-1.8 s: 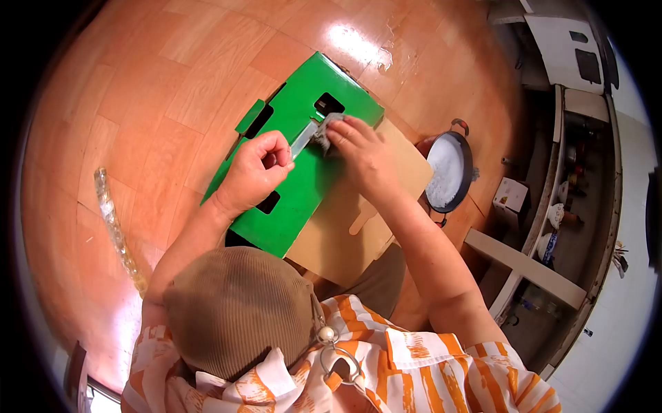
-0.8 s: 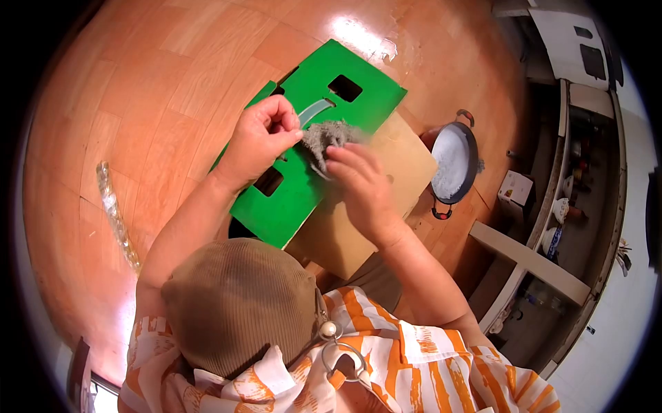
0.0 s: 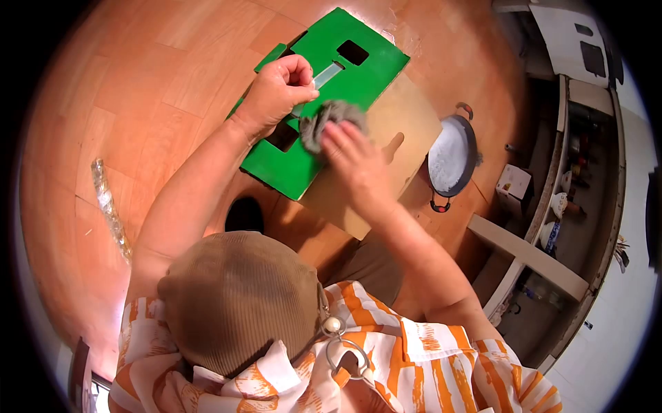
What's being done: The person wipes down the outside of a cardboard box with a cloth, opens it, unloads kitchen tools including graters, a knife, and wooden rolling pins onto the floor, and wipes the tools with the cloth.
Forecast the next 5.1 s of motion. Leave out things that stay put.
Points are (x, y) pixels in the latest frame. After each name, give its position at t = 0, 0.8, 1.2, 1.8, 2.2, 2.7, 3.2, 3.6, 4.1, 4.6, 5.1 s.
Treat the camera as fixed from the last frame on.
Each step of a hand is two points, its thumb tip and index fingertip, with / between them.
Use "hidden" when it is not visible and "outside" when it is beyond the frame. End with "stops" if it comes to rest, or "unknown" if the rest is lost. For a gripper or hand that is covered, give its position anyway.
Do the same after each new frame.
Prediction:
cardboard box with green lid: (336, 126) (340, 122) (334, 121) (329, 123) (331, 123) (332, 123) (330, 122) (324, 120) (321, 117) (322, 118) (316, 125)
gray cloth: (329, 124) (329, 184) (326, 184) (321, 135) (324, 121) (323, 118) (318, 103) (268, 120) (288, 103) (279, 110) (218, 132)
left hand: (319, 92)/(307, 84) (298, 93)/(295, 83) (266, 154)/(291, 162) (274, 145)/(292, 132) (277, 145)/(295, 133) (277, 140)/(297, 132) (281, 145)/(298, 133) (286, 172)/(291, 142) (285, 164)/(295, 132) (283, 164)/(290, 132) (267, 156)/(273, 134)
right hand: (343, 166)/(330, 138) (338, 132)/(323, 130) (342, 132)/(326, 133) (318, 176)/(308, 148) (333, 141)/(333, 127) (343, 128)/(347, 119) (338, 114)/(340, 111) (288, 138)/(285, 128) (286, 69)/(284, 69) (267, 80)/(266, 81) (236, 124)/(237, 126)

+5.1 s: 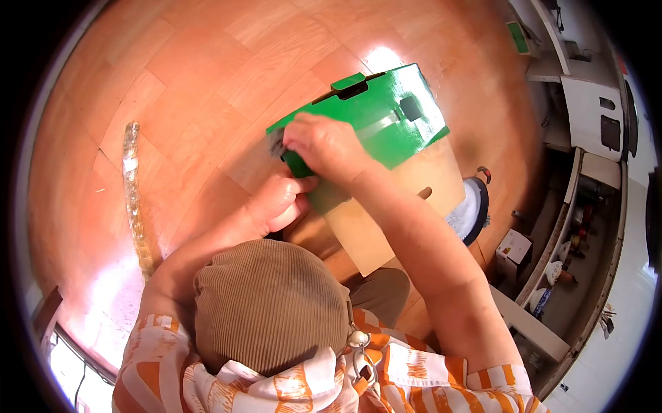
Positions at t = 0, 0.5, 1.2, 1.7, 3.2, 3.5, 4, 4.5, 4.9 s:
cardboard box with green lid: (367, 163) (365, 166) (365, 167) (364, 172) (339, 174) (339, 174) (343, 191) (352, 207) (356, 215)
gray cloth: (279, 142) (262, 122) (268, 111) (438, 190) (253, 130) (252, 122) (248, 146) (299, 139) (302, 155)
left hand: (317, 178)/(326, 159) (315, 169)/(323, 152) (306, 164)/(312, 149) (283, 159)/(289, 137) (276, 159)/(283, 136) (277, 159)/(282, 136) (282, 182)/(287, 159) (294, 198)/(298, 176) (298, 211)/(302, 189)
right hand: (298, 141)/(298, 142) (287, 123)/(287, 123) (286, 106)/(287, 109) (462, 168)/(458, 164) (271, 137)/(269, 137) (267, 133)/(267, 132) (266, 146)/(268, 146) (304, 150)/(308, 146) (306, 166)/(310, 165)

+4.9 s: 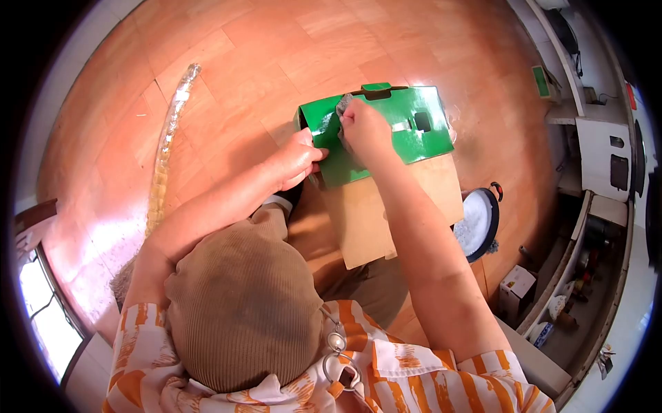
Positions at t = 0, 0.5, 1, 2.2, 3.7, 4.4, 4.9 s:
gray cloth: (344, 107) (309, 121) (331, 104) (300, 119) (336, 152) (449, 154) (390, 98)
left hand: (330, 152)/(338, 135) (323, 157)/(329, 141) (328, 152)/(333, 134) (325, 151)/(332, 136) (316, 126)/(335, 131) (319, 136)/(328, 134) (319, 138)/(328, 136)
right hand: (346, 118)/(350, 118) (320, 129)/(322, 128) (334, 95)/(333, 96) (308, 116)/(310, 118) (332, 184)/(331, 178) (472, 139)/(473, 137) (376, 117)/(370, 107)

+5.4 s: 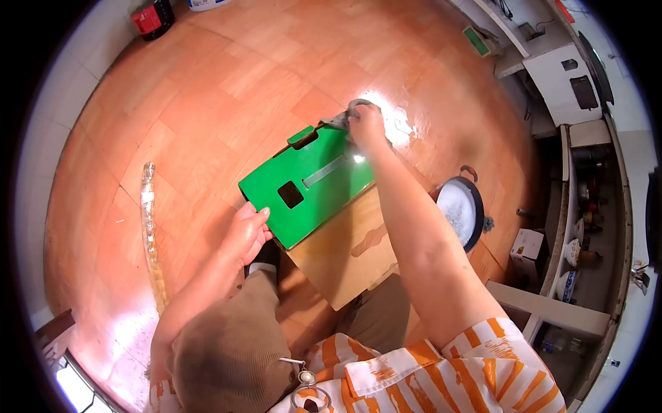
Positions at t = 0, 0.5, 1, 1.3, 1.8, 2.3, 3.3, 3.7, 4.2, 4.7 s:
gray cloth: (346, 116) (389, 139) (417, 207) (392, 201) (401, 218) (335, 233) (435, 300) (429, 325) (426, 339) (419, 296)
cream plastic slicer: hidden (290, 201) (290, 201) (295, 184) (313, 175) (325, 188) (432, 268) (434, 296) (426, 312) (423, 271)
cream plastic slicer: hidden hidden hidden hidden (290, 209) (290, 209) (290, 209) (290, 209) (284, 184) (294, 188)
red plastic bag: hidden (319, 201) (319, 201) (319, 201) (319, 201) (316, 183) (313, 163) (324, 176) (316, 173) (321, 140)
left hand: (268, 206)/(275, 200) (235, 181)/(257, 179) (237, 172)/(238, 159) (282, 208)/(286, 197) (283, 182)/(285, 174) (255, 169)/(269, 166) (302, 159)/(308, 151) (300, 187)/(293, 170) (288, 206)/(288, 198) (290, 136)/(289, 146)
right hand: (355, 115)/(355, 108) (424, 130)/(413, 121) (431, 196)/(430, 192) (397, 199)/(395, 193) (412, 211)/(409, 200) (349, 201)/(333, 195) (444, 275)/(434, 271) (442, 303)/(432, 297) (437, 317)/(425, 313) (430, 277)/(418, 277)

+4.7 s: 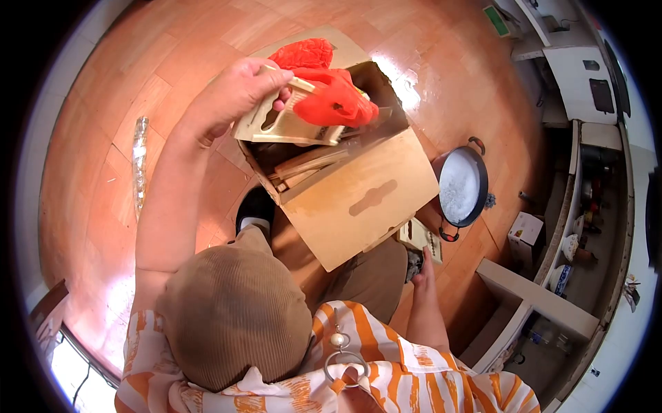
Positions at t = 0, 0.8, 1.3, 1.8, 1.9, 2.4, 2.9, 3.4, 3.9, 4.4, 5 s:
cardboard box with green lid: (329, 153) (329, 153) (329, 153) (329, 153) (329, 153) (329, 153) (329, 153) (329, 153) (329, 153) (316, 142) (315, 146)
gray cloth: (414, 264) (403, 234) (429, 292) (418, 269) (419, 263) (418, 260) (416, 262) (413, 249) (383, 240) (371, 236) (386, 236)
cream plastic slicer: (290, 112) (393, 182) (440, 260) (418, 248) (421, 245) (422, 240) (418, 236) (419, 223) stops
red plastic bag: (326, 88) (337, 57) stops
metal grater with blue handle: hidden (294, 123) (314, 124) (320, 125) (318, 125) (187, 78) (196, 126) stops
yellow printed plastic packet: (338, 106) (338, 106) (338, 106) (338, 106) (338, 106) (338, 106) (338, 106) (338, 106) (330, 118) (328, 132) (336, 132)
left hand: (292, 77)/(289, 89) (354, 150)/(365, 170) (276, 145)/(283, 133) (284, 133)/(292, 117) (271, 133)/(280, 114) (173, 141)/(170, 123) (192, 166)/(183, 154) (201, 142)/(198, 134) (296, 135)/(312, 109) (302, 163)/(311, 155) (281, 143)/(282, 131)
right hand: (427, 246)/(415, 244) (443, 202)/(421, 188) (455, 275)/(445, 266) (434, 257)/(422, 253) (436, 249)/(425, 247) (436, 248)/(428, 242) (423, 246)/(412, 247) (429, 234)/(424, 240) (387, 220)/(385, 224) (369, 216)/(370, 220) (383, 212)/(383, 219)

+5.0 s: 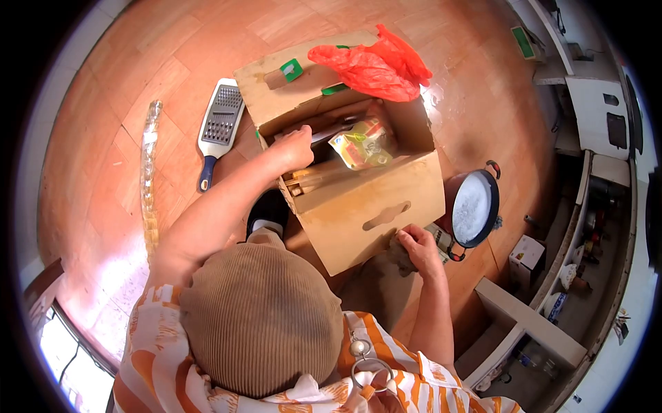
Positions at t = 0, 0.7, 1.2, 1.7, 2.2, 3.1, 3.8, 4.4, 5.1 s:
yellow printed plastic packet: (362, 145) (368, 138) (371, 134) (372, 136) (374, 138) (374, 141) (374, 139) (377, 138) (370, 139)
wooden rolling pin: (331, 117) (331, 117) (331, 117) (341, 119) (336, 129) (339, 130) (334, 137) stops
left hand: (304, 149)/(306, 136) (350, 175)/(361, 161) (339, 154)/(352, 146) (315, 144)/(314, 134) (317, 168)/(320, 164) (320, 150)/(317, 144) (310, 145)/(310, 145) (299, 130)/(304, 127) (255, 128)/(268, 116)
right hand: (401, 232)/(400, 238) (375, 164)/(366, 144) (371, 162)/(362, 150) (368, 159)/(363, 148) (373, 168)/(364, 155) (373, 168)/(367, 158) (374, 171)/(366, 158) (371, 167)/(366, 157) (371, 166)/(365, 157)

